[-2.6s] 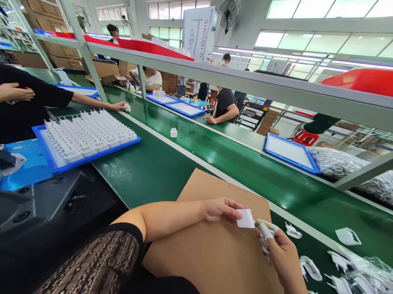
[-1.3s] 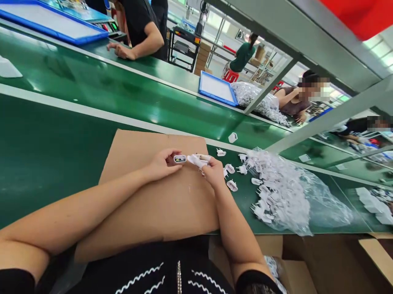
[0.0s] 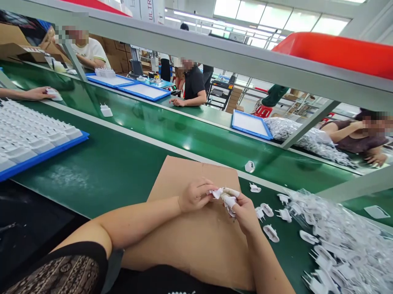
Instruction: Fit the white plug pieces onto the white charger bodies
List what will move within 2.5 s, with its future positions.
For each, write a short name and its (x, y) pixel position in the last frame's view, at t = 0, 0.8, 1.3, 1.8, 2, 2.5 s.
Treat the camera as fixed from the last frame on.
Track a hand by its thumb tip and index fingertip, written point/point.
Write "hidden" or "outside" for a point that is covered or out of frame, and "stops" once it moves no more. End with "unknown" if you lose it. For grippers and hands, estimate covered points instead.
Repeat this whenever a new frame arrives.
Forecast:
bunch of white plug pieces: (228, 201) (235, 192) (225, 194) (221, 193) stops
right hand: (222, 199)/(220, 191) (237, 195)/(232, 187) (226, 195)/(222, 187) (223, 197)/(220, 197) stops

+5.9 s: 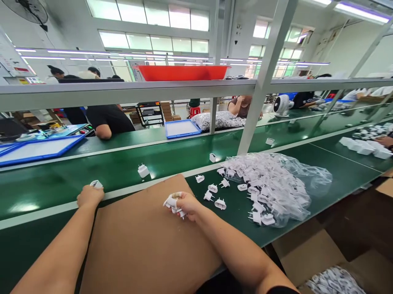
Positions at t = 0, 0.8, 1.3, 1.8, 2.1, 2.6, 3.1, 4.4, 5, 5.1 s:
white charger body: hidden (161, 209) (150, 213) (148, 216) (147, 217) (149, 215) (143, 218) (144, 196) (117, 183) (112, 181)
white charger body: (213, 158) (213, 158) (213, 158) (213, 158) (213, 158) (213, 158) (213, 158) (213, 158) (213, 158) (149, 172)
bunch of white plug pieces: (174, 205) (180, 198) (177, 199) (175, 203) (176, 206) (183, 203) (182, 197) (189, 196) (184, 200) (181, 201)
right hand: (165, 203)/(168, 197) (175, 197)/(177, 189) (171, 200)/(175, 193) (171, 205)/(173, 198) (173, 208)/(172, 203) (184, 203)/(182, 204) (186, 201)/(178, 196) (183, 190)/(182, 184) (176, 195)/(179, 191) (172, 200)/(175, 194)

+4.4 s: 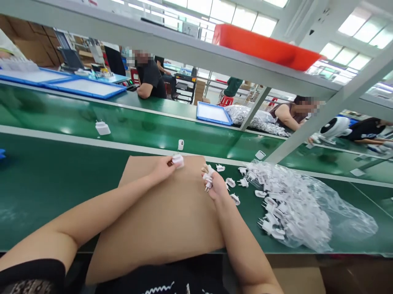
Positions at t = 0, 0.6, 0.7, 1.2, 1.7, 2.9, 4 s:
white charger body: (177, 161) (85, 131) (63, 123) stops
white charger body: (181, 145) (181, 145) (178, 139) (194, 168) (180, 181) (165, 179) (166, 179)
bunch of white plug pieces: (208, 178) (204, 180) (202, 179) (203, 176) (198, 176) (190, 183) (189, 183)
left hand: (179, 163)/(177, 162) (171, 141)/(165, 130) (177, 145)/(173, 134) (185, 172)/(190, 163) (187, 191)/(190, 179) (186, 190)/(187, 185) (187, 190)/(187, 184)
right hand: (205, 170)/(205, 165) (199, 172)/(202, 170) (196, 175)/(197, 171) (199, 169)/(199, 171) (193, 175)/(194, 172) (192, 185)/(184, 178) (193, 187)/(185, 184)

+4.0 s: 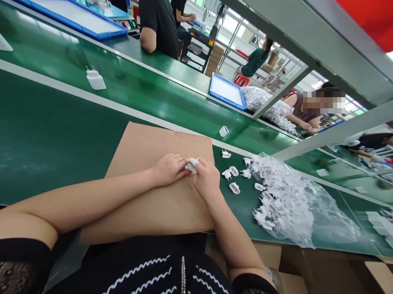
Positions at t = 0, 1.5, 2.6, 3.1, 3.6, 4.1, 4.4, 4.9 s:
white charger body: (189, 166) (85, 75) stops
white charger body: (223, 131) (223, 131) (201, 161) (196, 165) (191, 163) (190, 163) (189, 164) (186, 164)
bunch of white plug pieces: (194, 165) (224, 154) (222, 154) (218, 159) (203, 161) (203, 162) (204, 161) (196, 162)
left hand: (191, 171)/(191, 165) (198, 124)/(201, 110) (194, 160)/(195, 155) (192, 169)/(192, 159) (194, 170)/(193, 163) (193, 171)/(193, 164) stops
right hand: (198, 170)/(189, 164) (222, 154)/(226, 150) (222, 152)/(220, 153) (222, 154)/(217, 153) (200, 162)/(201, 156) (199, 161)/(204, 155) (201, 160)/(207, 150) (198, 164)/(194, 155)

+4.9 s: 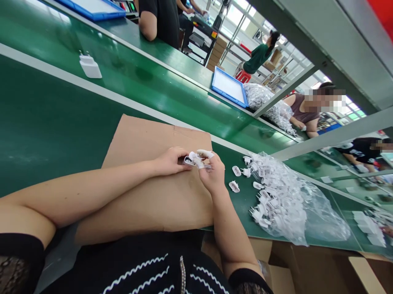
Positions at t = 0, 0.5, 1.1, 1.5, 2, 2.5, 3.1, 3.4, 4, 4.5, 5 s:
white charger body: (189, 161) (187, 160) (185, 166) (177, 158) (165, 93) (171, 96) stops
brown cardboard sheet: (155, 177) (155, 177) (155, 177) (154, 184) (152, 182) (158, 170) (169, 178) (150, 183) (98, 159) (144, 160) (154, 164)
left hand: (192, 167)/(191, 162) (192, 166)/(191, 159) (192, 169)/(189, 161) (189, 160)/(186, 156) (174, 104)/(172, 103) (180, 97)/(166, 77) (148, 186)/(156, 158) (117, 195)/(130, 167) (61, 181)/(51, 150) (115, 178)/(107, 152) (125, 177)/(123, 150)
right hand: (200, 161)/(196, 152) (199, 164)/(190, 156) (192, 164)/(200, 147) (192, 189)/(193, 182) (195, 184)/(198, 182) (198, 181)/(199, 185) (207, 212)/(204, 212) (198, 220)/(194, 217) (225, 184)/(224, 177) (227, 180)/(230, 173) (227, 181)/(232, 174)

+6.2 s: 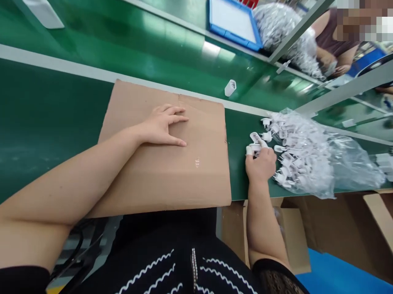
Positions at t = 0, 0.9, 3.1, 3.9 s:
white charger body: (230, 87) (230, 87) (165, 96) (185, 131)
bunch of white plug pieces: (254, 148) (257, 147) (230, 115) (213, 118)
left hand: (185, 141)/(188, 121) (180, 121)/(189, 120) (205, 102)/(207, 89) (191, 134)/(190, 126)
right hand: (250, 149)/(255, 149) (253, 146)/(256, 151) (219, 112)/(223, 103) (208, 118)/(205, 112)

